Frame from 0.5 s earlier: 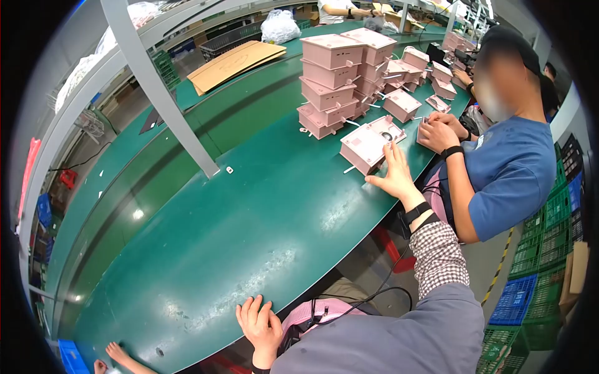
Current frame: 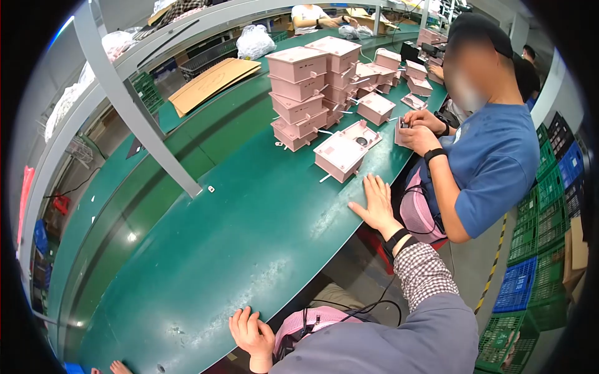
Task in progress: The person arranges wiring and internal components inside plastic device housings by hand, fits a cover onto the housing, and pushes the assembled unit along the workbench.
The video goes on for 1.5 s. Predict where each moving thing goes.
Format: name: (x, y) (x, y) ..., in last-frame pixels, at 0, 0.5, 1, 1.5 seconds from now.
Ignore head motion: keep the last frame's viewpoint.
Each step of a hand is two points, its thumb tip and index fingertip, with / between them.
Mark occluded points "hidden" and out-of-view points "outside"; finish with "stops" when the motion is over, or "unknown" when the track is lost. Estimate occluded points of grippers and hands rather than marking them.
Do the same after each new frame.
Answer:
right hand: (351, 206)/(366, 179) (352, 202)/(365, 179) (352, 202)/(366, 179) (350, 210)/(370, 192)

